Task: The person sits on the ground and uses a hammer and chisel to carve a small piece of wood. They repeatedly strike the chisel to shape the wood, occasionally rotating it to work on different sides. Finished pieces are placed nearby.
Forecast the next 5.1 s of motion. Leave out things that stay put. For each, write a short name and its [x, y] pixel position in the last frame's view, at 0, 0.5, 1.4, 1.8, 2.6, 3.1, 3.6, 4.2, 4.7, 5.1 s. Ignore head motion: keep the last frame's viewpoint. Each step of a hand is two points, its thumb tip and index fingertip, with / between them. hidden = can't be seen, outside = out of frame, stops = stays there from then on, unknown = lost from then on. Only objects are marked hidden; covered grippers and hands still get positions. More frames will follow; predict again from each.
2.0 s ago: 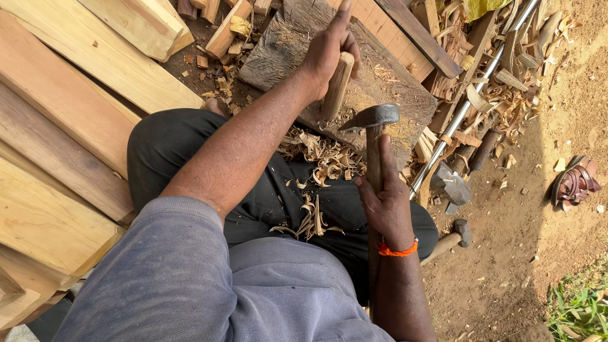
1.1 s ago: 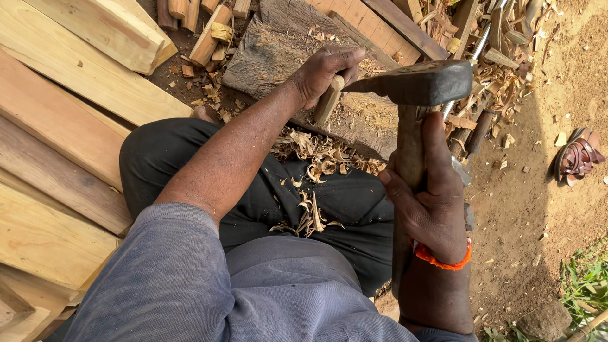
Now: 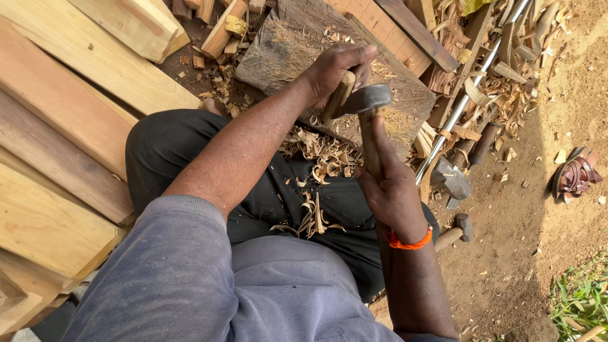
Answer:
hand adze with metal head and wooden handle: [368, 135] [379, 135] [368, 139] [376, 144] [414, 141] [389, 133] [363, 135] [370, 138] [385, 137] [395, 135]
left hand: [373, 47]/[356, 74] [371, 49]/[354, 74] [366, 41]/[348, 72] [361, 26]/[355, 64] [381, 58]/[361, 76] [382, 60]/[360, 79] [380, 54]/[363, 72] [375, 48]/[360, 65] [382, 55]/[374, 72] [381, 60]/[366, 77]
right hand: [356, 170]/[379, 113] [363, 169]/[389, 112] [356, 175]/[379, 124] [361, 171]/[386, 122] [387, 174]/[437, 120] [372, 170]/[404, 112] [358, 173]/[375, 119] [357, 171]/[383, 121] [372, 174]/[405, 119] [380, 170]/[415, 118]

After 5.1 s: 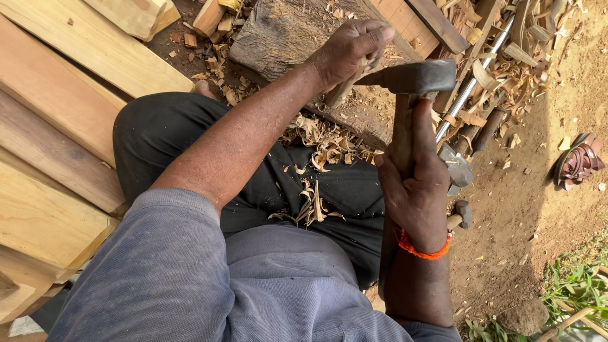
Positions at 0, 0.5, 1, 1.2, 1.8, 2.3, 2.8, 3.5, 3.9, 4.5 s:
hand adze with metal head and wooden handle: [403, 123] [400, 127] [385, 126] [370, 133] [383, 137] [407, 129] [406, 142] [408, 132] [408, 130] [394, 124]
small wooden peg: [345, 85] [342, 81] [341, 77] [337, 79] [341, 76] [336, 67] [368, 34] [366, 63] [360, 76] [352, 75]
left hand: [390, 39]/[373, 58] [386, 27]/[372, 45] [380, 24]/[363, 43] [368, 14]/[356, 48] [368, 3]/[357, 49] [354, 57]/[341, 48] [385, 58]/[399, 21] [381, 46]/[380, 41] [386, 53]/[382, 47] [388, 37]/[377, 53]
right hand: [384, 160]/[426, 106] [382, 164]/[424, 114] [372, 159]/[406, 107] [355, 161]/[383, 110] [372, 170]/[399, 120] [386, 163]/[426, 116] [386, 166]/[426, 121] [386, 162]/[427, 116] [383, 166]/[432, 115] [373, 163]/[413, 111]

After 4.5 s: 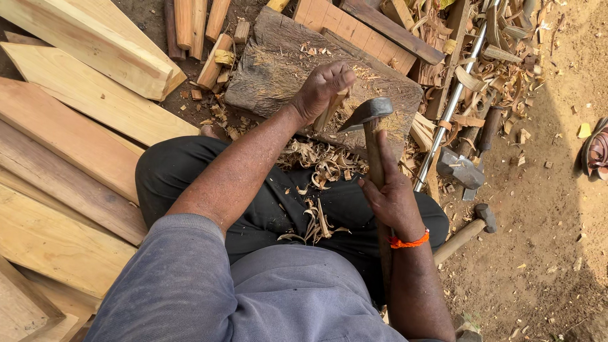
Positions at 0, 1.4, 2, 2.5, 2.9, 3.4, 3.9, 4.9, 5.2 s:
hand adze with metal head and wooden handle: [372, 144] [391, 142] [371, 133] [381, 132] [364, 135] [381, 127] [371, 145] [361, 139] [352, 136]
small wooden peg: [329, 109] [321, 111] [318, 115] [320, 111] [321, 112] [320, 110] [322, 117] [321, 111] [320, 107]
left hand: [350, 74]/[347, 88] [337, 83]/[335, 92] [333, 81]/[333, 90] [332, 82]/[331, 90] [332, 79]/[332, 87] [335, 81]/[332, 89] [337, 82]/[334, 89] [332, 78]/[330, 87] [331, 78]/[332, 81]
right hand: [362, 182]/[385, 130] [368, 170]/[407, 118] [365, 170]/[396, 116] [363, 172]/[398, 119] [355, 174]/[374, 119] [362, 171]/[393, 115] [362, 177]/[383, 125] [352, 177]/[371, 127] [345, 177]/[361, 125]

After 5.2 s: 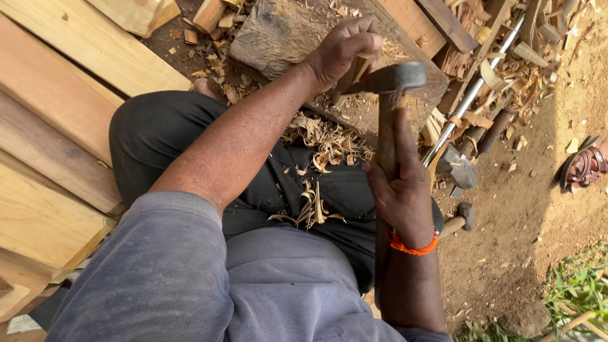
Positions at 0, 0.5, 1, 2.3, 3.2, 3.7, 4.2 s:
hand adze with metal head and wooden handle: [387, 123] [404, 127] [431, 136] [432, 122] [395, 124] [419, 126] [418, 123]
left hand: [370, 46]/[369, 49] [374, 48]/[368, 50] [374, 54]/[371, 56] [378, 59]/[378, 65] [373, 53]/[374, 63] [370, 51]/[366, 59] [371, 56]/[368, 62]
right hand: [367, 167]/[403, 113] [382, 170]/[423, 119] [388, 171]/[433, 119] [402, 167]/[463, 113] [381, 163]/[419, 105] [390, 167]/[440, 115] [390, 165]/[437, 111]

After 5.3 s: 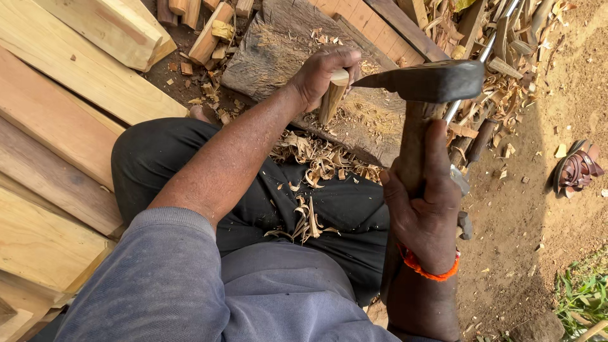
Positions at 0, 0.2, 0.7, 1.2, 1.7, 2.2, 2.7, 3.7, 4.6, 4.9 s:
hand adze with metal head and wooden handle: [413, 136] [381, 126] [370, 139] [400, 132] [408, 140] [396, 137] [360, 137] [370, 134] [372, 148] [387, 147]
left hand: [357, 60]/[349, 80] [359, 55]/[352, 74] [364, 61]/[357, 79] [363, 62]/[352, 82] [360, 64]/[349, 86] [360, 61]/[348, 86] [358, 55]/[347, 81] [354, 45]/[344, 70] [348, 34]/[350, 68] [357, 39]/[355, 70]
right hand: [380, 172]/[426, 121] [373, 167]/[407, 114] [366, 176]/[389, 119] [376, 176]/[409, 123] [383, 182]/[428, 130] [375, 181]/[411, 129] [357, 176]/[373, 124] [360, 176]/[383, 126] [364, 184]/[387, 140] [369, 183]/[400, 135]

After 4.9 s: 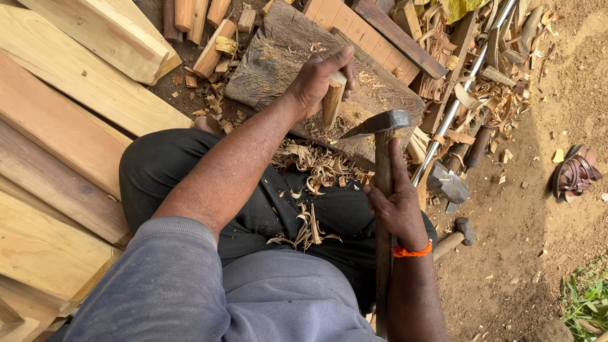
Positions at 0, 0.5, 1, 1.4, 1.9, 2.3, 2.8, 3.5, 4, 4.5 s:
hand adze with metal head and wooden handle: [382, 154] [385, 141] [365, 140] [351, 144] [348, 152] [346, 149] [357, 149] [352, 148] [385, 143] [393, 141]
small wooden peg: [333, 102] [330, 114] [328, 110] [328, 108] [328, 112] [325, 108] [328, 106] [330, 105] [332, 111] [328, 114]
left hand: [350, 52]/[348, 81] [362, 73]/[351, 93] [361, 72]/[352, 91] [361, 72]/[351, 90] [358, 65]/[349, 82] [353, 62]/[344, 81] [351, 65]/[342, 79] [355, 61]/[348, 82] [361, 71]/[350, 92] [362, 77]/[349, 93]
right hand: [366, 189]/[394, 142] [370, 180]/[405, 120] [361, 177]/[380, 118] [352, 182]/[363, 127] [345, 181]/[358, 127] [343, 182]/[358, 128] [348, 185]/[367, 134] [350, 186]/[364, 137] [368, 183]/[401, 128] [373, 186]/[415, 128]

